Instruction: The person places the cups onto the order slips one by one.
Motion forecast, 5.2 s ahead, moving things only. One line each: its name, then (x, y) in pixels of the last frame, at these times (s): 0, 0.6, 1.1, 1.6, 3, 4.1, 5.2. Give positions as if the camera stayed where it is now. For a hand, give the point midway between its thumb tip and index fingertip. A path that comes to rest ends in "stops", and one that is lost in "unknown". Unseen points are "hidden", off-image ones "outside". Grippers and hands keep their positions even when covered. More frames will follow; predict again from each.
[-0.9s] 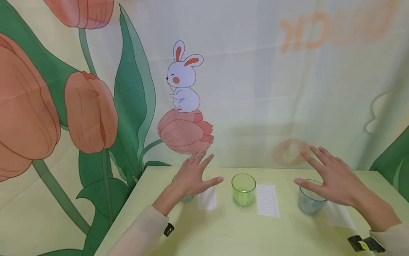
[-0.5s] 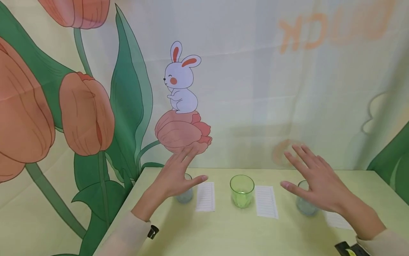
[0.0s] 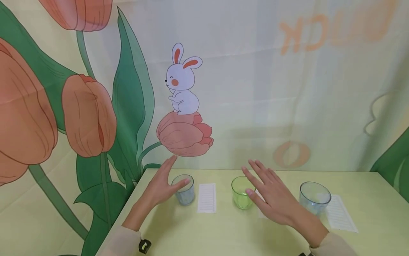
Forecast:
small blue glass cup: (184, 190) (184, 190) (184, 190) (186, 189) (207, 184) stops
left hand: (185, 164) (185, 175) (186, 178) (186, 178) (204, 173) (205, 175) (228, 172)
right hand: (242, 175) (214, 193) (211, 200) (210, 206) (211, 208) (211, 208) (248, 195)

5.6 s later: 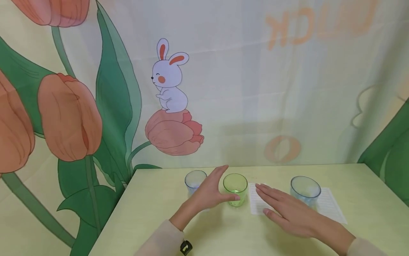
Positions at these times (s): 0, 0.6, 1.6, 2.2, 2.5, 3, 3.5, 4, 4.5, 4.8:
green glass cup: (235, 190) (235, 190) (236, 189) (236, 189) (240, 186) (257, 183) (260, 185) stops
left hand: (232, 176) (235, 177) (235, 178) (236, 178) (239, 174) (253, 171) (257, 174) stops
right hand: (255, 194) (262, 203) (262, 210) stops

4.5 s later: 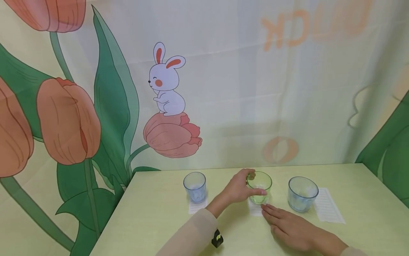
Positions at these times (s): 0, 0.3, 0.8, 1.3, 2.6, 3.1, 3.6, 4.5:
left hand: (256, 176) (256, 176) (256, 176) (252, 173) (294, 181) stops

